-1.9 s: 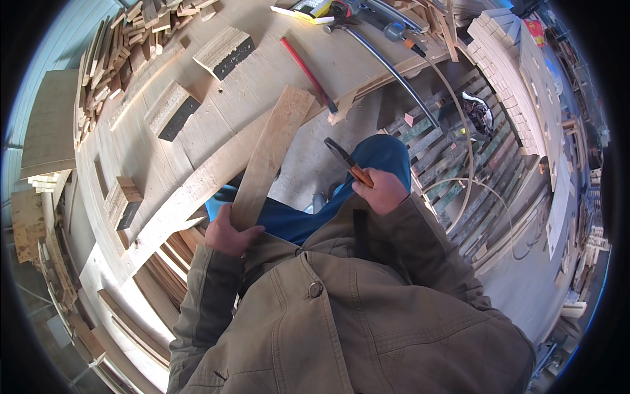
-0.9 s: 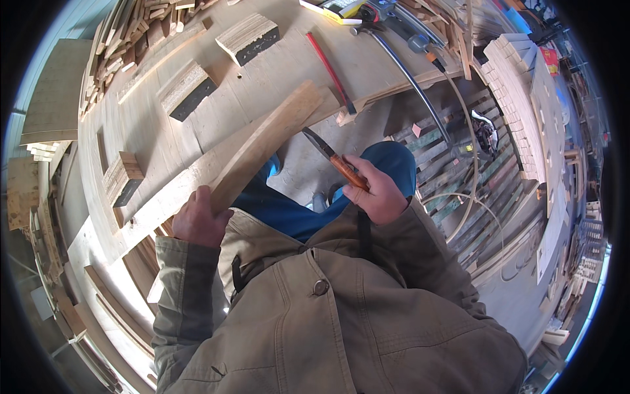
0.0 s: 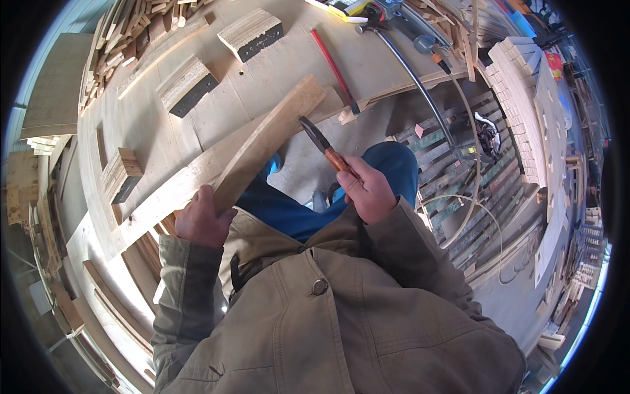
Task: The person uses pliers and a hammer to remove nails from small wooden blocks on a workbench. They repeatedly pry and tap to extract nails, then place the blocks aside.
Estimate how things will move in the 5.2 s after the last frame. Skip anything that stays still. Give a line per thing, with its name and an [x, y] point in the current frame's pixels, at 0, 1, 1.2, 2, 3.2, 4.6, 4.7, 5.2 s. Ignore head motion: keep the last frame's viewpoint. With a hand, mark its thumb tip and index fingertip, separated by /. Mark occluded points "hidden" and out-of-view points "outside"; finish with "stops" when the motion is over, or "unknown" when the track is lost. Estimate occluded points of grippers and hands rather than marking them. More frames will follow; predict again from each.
orange-handled pliers: [329, 153] [331, 142] [329, 136] [333, 133] [346, 126] [324, 152] [347, 124] [334, 150]
left hand: [233, 213]/[211, 193] [231, 211]/[208, 195] [231, 212]/[208, 195] [232, 214]/[209, 195] [233, 212]/[211, 196] [234, 216]/[212, 199] [235, 213]/[213, 196] [243, 221]/[222, 201]
right hand: [341, 171]/[335, 155] [344, 169]/[339, 154] [339, 163]/[333, 149] [341, 161]/[334, 148] [362, 162]/[345, 147] [339, 169]/[326, 163] [363, 157]/[348, 144] [350, 170]/[339, 166]

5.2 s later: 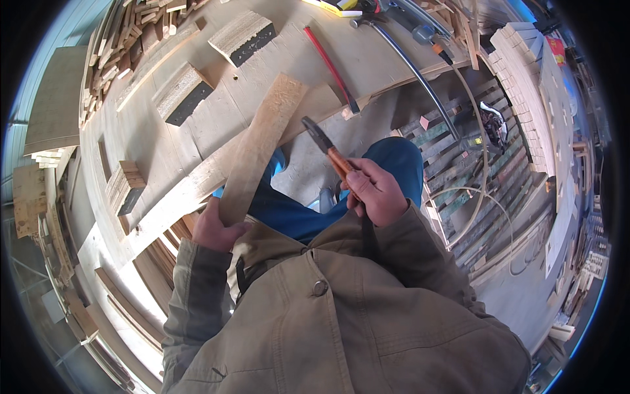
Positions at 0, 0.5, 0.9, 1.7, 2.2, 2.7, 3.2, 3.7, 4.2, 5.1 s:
orange-handled pliers: [333, 153] [357, 137] [368, 69] [352, 57] stops
steel claw hammer: [411, 65] [411, 65] [411, 65] [400, 53] [429, 41] [329, 125] [332, 111] [321, 118] [323, 104] [319, 103]
right hand: [351, 172]/[340, 167] [368, 161]/[362, 152] [374, 92]/[384, 74] [418, 89]/[422, 68] [433, 86]/[432, 79] [366, 161]/[361, 152] [360, 154]/[349, 151] [356, 145]/[350, 145] [357, 138]/[356, 141] [357, 143]/[360, 139]

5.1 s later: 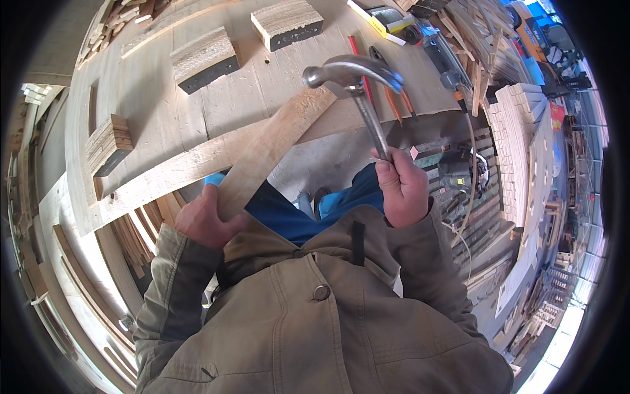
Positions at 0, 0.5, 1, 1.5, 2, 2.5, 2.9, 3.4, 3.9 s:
steel claw hammer: [372, 122] [357, 136] [361, 142] [365, 139] [347, 152] [344, 160] [349, 144] [352, 163] [347, 171]
right hand: [379, 165]/[380, 161] [362, 168]/[366, 159] [363, 173]/[370, 163] [363, 171]/[369, 162] [355, 177]/[360, 171] [353, 182]/[358, 178] [357, 173]/[362, 168] [359, 184]/[363, 183] [358, 191]/[362, 189]

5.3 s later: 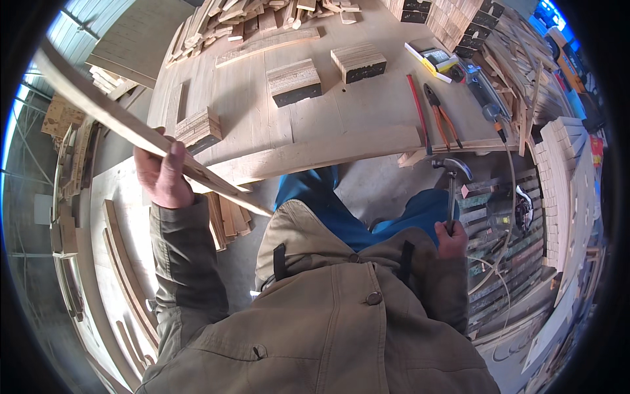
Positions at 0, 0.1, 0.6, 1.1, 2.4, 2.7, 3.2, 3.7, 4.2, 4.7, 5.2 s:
flat light wooden slat: [157, 144] [153, 161] [165, 181] [172, 180] [194, 269] [208, 259] [163, 212] hidden hidden hidden hidden
steel claw hammer: [452, 199] [449, 196] [444, 197] [444, 199] [426, 194] [423, 197] [418, 205] [409, 208] stops
left hand: [174, 141]/[160, 126] [145, 149]/[141, 135] [117, 174]/[130, 153] [134, 170]/[145, 147] [210, 275]/[195, 277] [223, 269]/[210, 270] [170, 216]/[158, 218] [211, 210]/[205, 205] [196, 143]/[184, 107] [200, 156]/[191, 119] [193, 146]/[186, 113]
right hand: [437, 223]/[441, 228] [435, 223]/[439, 228] [434, 224]/[438, 226] [433, 226]/[436, 228] [425, 222]/[430, 221] [425, 225]/[430, 223] [422, 233]/[428, 228] [414, 231]/[421, 227] stops

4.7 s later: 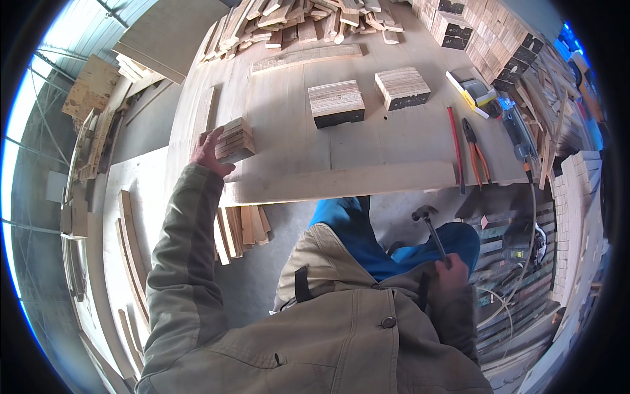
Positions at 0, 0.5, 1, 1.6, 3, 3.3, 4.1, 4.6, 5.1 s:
steel claw hammer: [436, 238] [433, 238] [431, 239] [432, 240] [444, 245] [441, 242] [446, 244] [448, 246] [455, 236]
layered plywood block with black face: [233, 140] [233, 137] [258, 123] [255, 123] [422, 45] [464, 24] [467, 14] [472, 19] [474, 17]
left hand: [229, 167]/[222, 127] [221, 156]/[217, 120] [252, 143]/[242, 110] [255, 148]/[231, 117] [375, 60]/[362, 22] [430, 25]/outside [440, 14]/outside [447, 14]/outside [418, 44]/[408, 23]

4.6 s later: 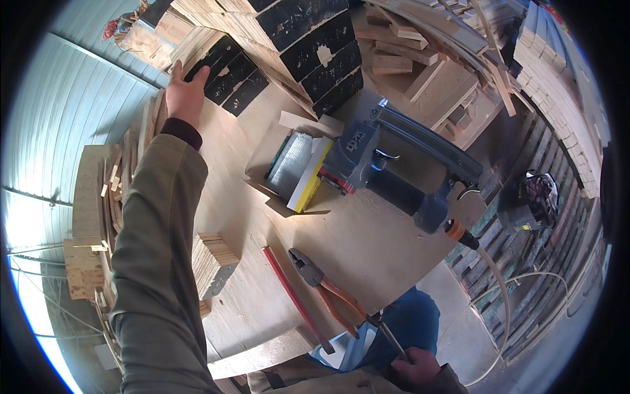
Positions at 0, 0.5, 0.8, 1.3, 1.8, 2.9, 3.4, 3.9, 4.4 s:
steel claw hammer: [392, 340] [394, 331] [390, 331] [393, 329] [393, 329] [427, 332] [384, 283] [308, 228] [322, 236]
layered plywood block with black face: [207, 57] [177, 81] [155, 101] [155, 101] [155, 101] hidden hidden hidden hidden
layered plywood block with black face: [214, 264] [214, 264] [213, 262] [217, 294] [223, 296] [240, 315] [245, 317] [240, 323] [252, 322]
left hand: [208, 68]/[178, 64] [188, 182]/[173, 153] [218, 280]/[194, 236] [241, 306]/[204, 279] [229, 296]/[201, 272] [251, 321]/[219, 292] [262, 328]/[225, 303] [256, 336]/[224, 312] [257, 329]/[237, 307]
right hand: [394, 365]/[400, 364] [396, 355]/[399, 356] [393, 352]/[397, 354] [394, 348]/[399, 348] [395, 348]/[400, 349] [419, 350]/[420, 347] [402, 301]/[412, 292] [333, 224]/[331, 208] [349, 309]/[356, 279]

